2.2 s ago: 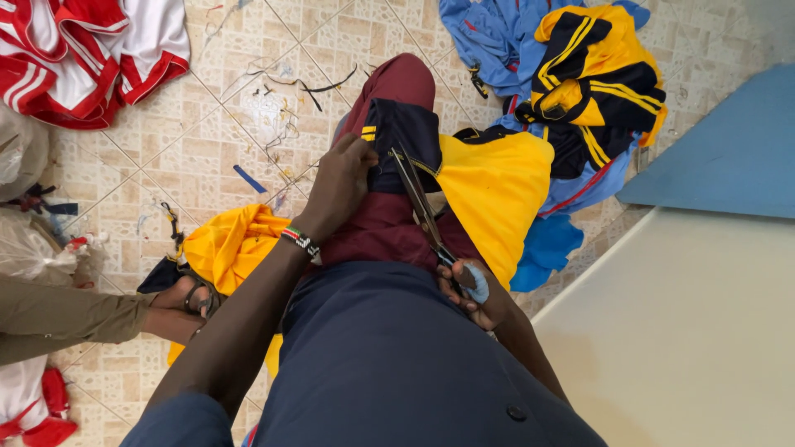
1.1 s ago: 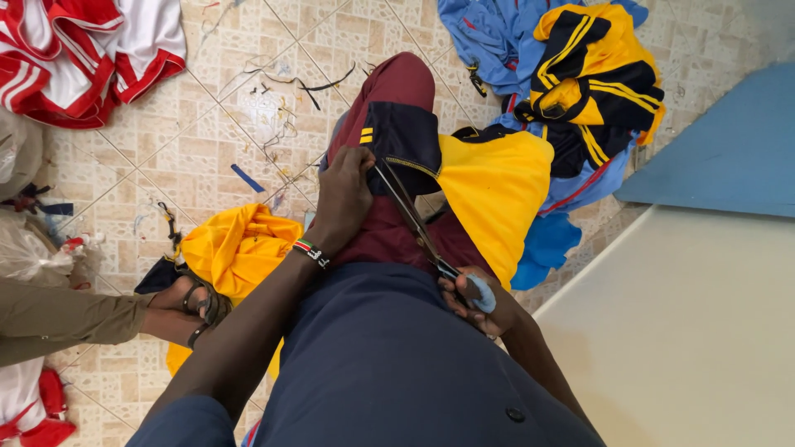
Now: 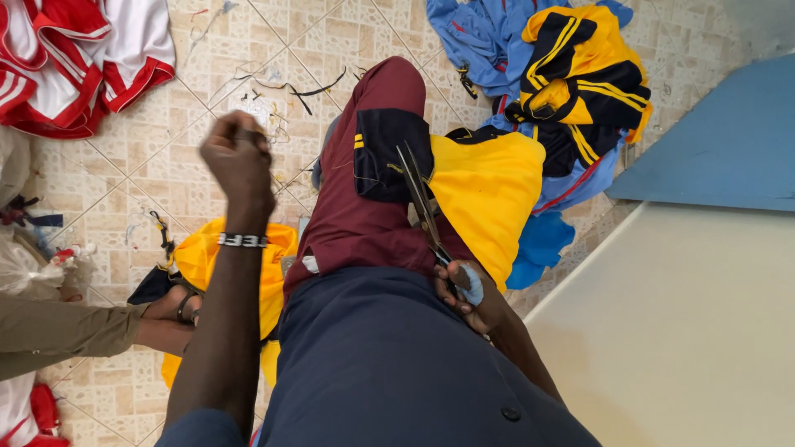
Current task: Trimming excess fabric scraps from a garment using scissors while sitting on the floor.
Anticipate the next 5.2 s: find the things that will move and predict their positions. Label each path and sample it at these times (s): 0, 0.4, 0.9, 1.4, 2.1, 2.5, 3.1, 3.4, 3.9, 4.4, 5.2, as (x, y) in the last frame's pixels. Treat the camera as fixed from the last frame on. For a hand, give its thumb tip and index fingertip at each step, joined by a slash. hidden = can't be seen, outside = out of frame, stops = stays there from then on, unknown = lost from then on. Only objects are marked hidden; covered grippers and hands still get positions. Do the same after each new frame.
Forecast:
large scissors with blue-wrapped handle: (430, 227) (430, 226) (432, 231) (415, 221) (411, 216) (413, 217) (409, 216) (414, 213) (422, 220) (428, 222) (420, 229)
left hand: (245, 116)/(250, 120) (281, 136)/(277, 105) (375, 136)/(378, 138) (366, 133)/(369, 133) (362, 132)/(364, 131) (347, 127)/(353, 128) (351, 127)/(360, 132) (324, 123)/(333, 129) (317, 137)/(320, 129) (370, 150)/(374, 151) (369, 146)/(373, 150)
right hand: (450, 257)/(447, 279) (451, 256)/(445, 276) (453, 261)/(447, 282) (445, 245)/(438, 269) (436, 237)/(430, 259) (431, 247)/(431, 269) (440, 236)/(430, 258) (439, 242)/(432, 260) (440, 246)/(442, 277) (445, 251)/(442, 276) (464, 259)/(444, 276)

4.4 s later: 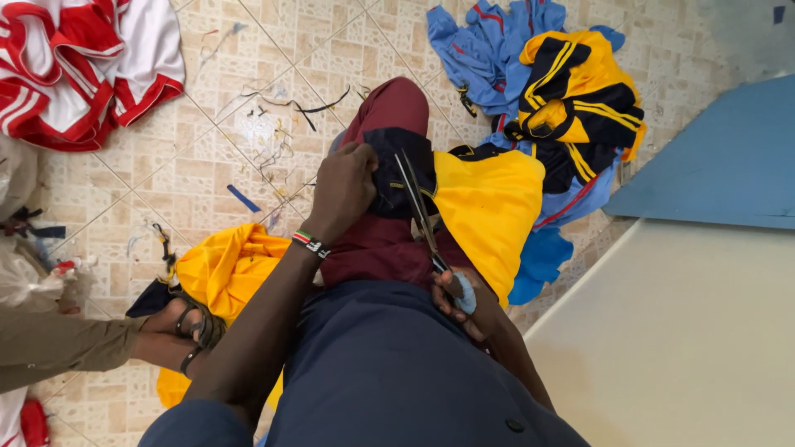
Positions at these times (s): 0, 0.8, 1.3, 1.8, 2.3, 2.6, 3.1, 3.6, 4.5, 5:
large scissors with blue-wrapped handle: (429, 235) (420, 242) (416, 238) (416, 234) (430, 190) (438, 178) (434, 197) (424, 254) (417, 248) (415, 245)
left hand: (373, 164)/(376, 165) (372, 160)/(376, 164) (369, 159)/(374, 161) (355, 152)/(359, 153) (318, 161)/(312, 162) (374, 184)/(381, 187) (267, 151)/(270, 152) (320, 138)/(323, 137) (307, 142)/(307, 142) (297, 149)/(297, 151)
right hand: (445, 264)/(442, 289) (464, 272)/(443, 289) (466, 254)/(439, 277) (458, 255)/(437, 272) (418, 239)/(430, 243) (427, 216)/(433, 235) (422, 239)/(436, 249) (459, 295)/(453, 310) (445, 282)/(443, 297) (438, 282)/(438, 296)

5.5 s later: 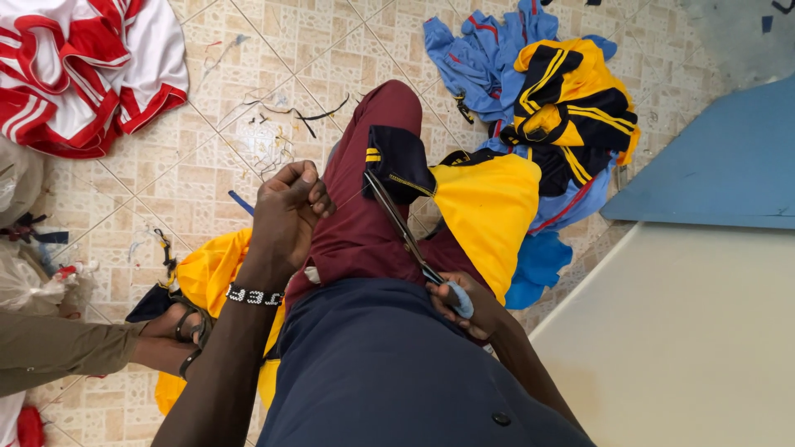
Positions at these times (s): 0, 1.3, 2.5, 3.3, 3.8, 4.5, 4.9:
large scissors with blue-wrapped handle: (414, 248) (430, 139) (480, 141) (488, 151) (476, 160) (482, 154) (480, 160)
yellow jersey with navy striped cuff: (462, 200) (475, 195) (486, 198) (487, 196) (493, 195) stops
left hand: (311, 170)/(312, 173) (383, 197)/(393, 161) (426, 199)/(439, 183) (356, 165)/(358, 182) (431, 200)/(432, 205) (412, 199)/(437, 195) (425, 201)/(435, 208)
right hand: (436, 280)/(439, 297) (411, 187)/(426, 189) (441, 190)/(456, 192) (442, 195)/(459, 198) (437, 202)/(450, 202) stops

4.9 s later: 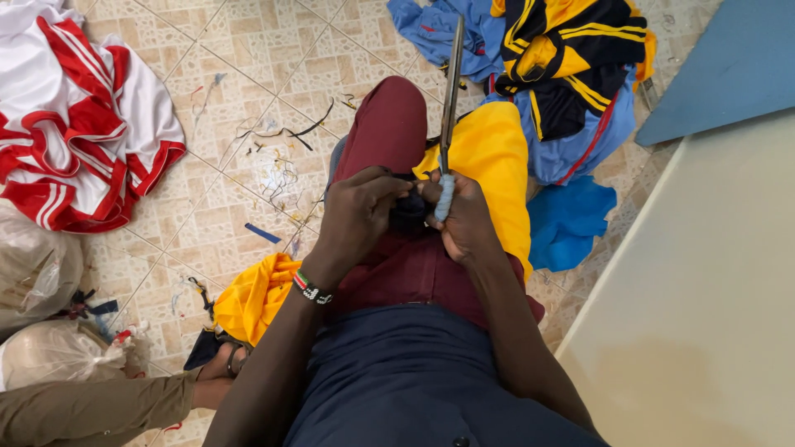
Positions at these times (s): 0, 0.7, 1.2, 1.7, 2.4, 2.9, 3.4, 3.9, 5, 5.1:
large scissors with blue-wrapped handle: (447, 130) (486, 229) (450, 271) (433, 254) (446, 246) (444, 240) (440, 265) (432, 260) (439, 107) (449, 117)
yellow jersey with navy striped cuff: (472, 159) (457, 179) (466, 182) (460, 178) (461, 182) (459, 182) (455, 181) (456, 181) (455, 155) (453, 156)
left hand: (399, 185)/(411, 189) (377, 178)/(386, 178) (373, 159)/(378, 156) (372, 160)/(371, 155) (361, 160)/(357, 127) (374, 165)/(381, 152) (364, 164)/(367, 155) (355, 163)/(363, 155) (337, 185)/(363, 197) (356, 171)/(386, 198)
right hand: (417, 184)/(431, 181) (465, 278)/(480, 278) (500, 324)/(479, 338) (482, 300)/(466, 318) (492, 290)/(469, 308) (487, 280)/(461, 301) (499, 303)/(474, 325) (487, 298)/(467, 318) (412, 179)/(437, 177) (410, 196)/(439, 191)

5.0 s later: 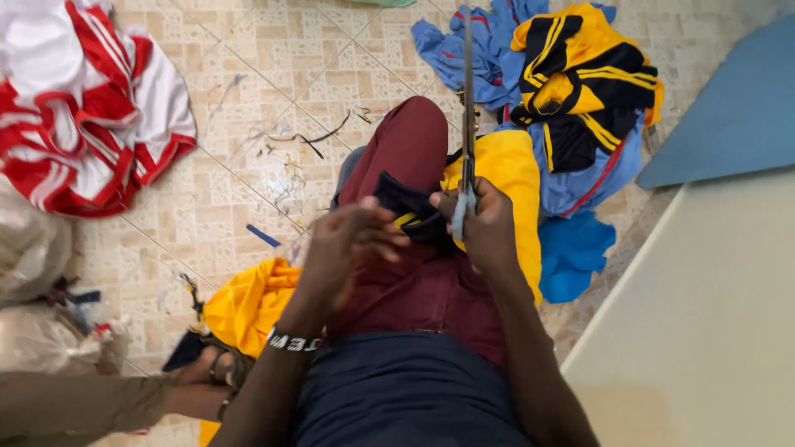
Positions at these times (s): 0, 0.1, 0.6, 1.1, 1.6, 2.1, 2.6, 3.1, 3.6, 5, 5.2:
large scissors with blue-wrapped handle: (468, 137) (478, 148) (511, 210) (484, 274) (475, 277) (472, 265) (471, 265) (484, 287) (476, 281) (484, 280) (484, 284)
yellow jersey with navy striped cuff: (478, 184) (479, 185) (467, 151) (479, 194) (478, 190) (480, 192) (482, 194) (496, 199) (490, 199) stops
left hand: (363, 201)/(386, 215) (384, 189)/(408, 218) (418, 134)/(423, 149) (435, 227)/(442, 169) (438, 234)/(442, 178) (433, 242)/(437, 174) (431, 251)/(431, 201) (457, 242)/(469, 177) (449, 250)/(464, 176) (450, 253)/(464, 185) (446, 248)/(455, 174)
right hand: (434, 202)/(458, 203) (432, 219)/(460, 217) (453, 283)/(486, 275) (457, 342)/(480, 337) (442, 350)/(476, 323) (441, 340)/(473, 316) (443, 343)/(477, 323) (445, 357)/(484, 339) (446, 365)/(480, 337) (450, 365)/(500, 340) (452, 370)/(502, 342)

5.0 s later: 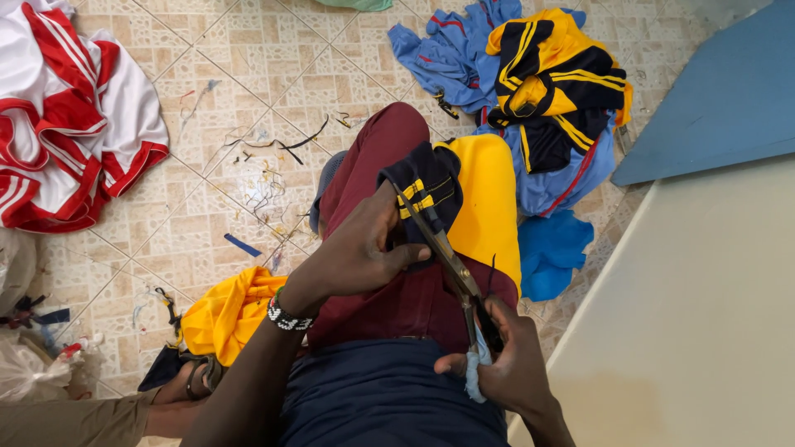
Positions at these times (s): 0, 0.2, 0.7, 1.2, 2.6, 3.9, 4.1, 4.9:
large scissors with blue-wrapped handle: (462, 279) (462, 284) (460, 290) (457, 282) (463, 286) (478, 297) (477, 296) (471, 290)
yellow jersey with navy striped cuff: (462, 200) (458, 200) (459, 201) (463, 202) (467, 202) (478, 203) (484, 207) (483, 207)
left hand: (424, 254)/(434, 186) (418, 250)/(424, 176) (419, 246)/(423, 177) (430, 255)/(437, 180) (428, 262)/(438, 183) (439, 269)/(447, 179) (443, 274)/(454, 181) (448, 278)/(460, 188)
right hand: (431, 366)/(480, 339) (433, 372)/(482, 341) (428, 372)/(474, 347) (424, 365)/(464, 339) (434, 365)/(478, 348) (444, 370)/(481, 359) (442, 371)/(478, 354) (445, 366)/(474, 354)

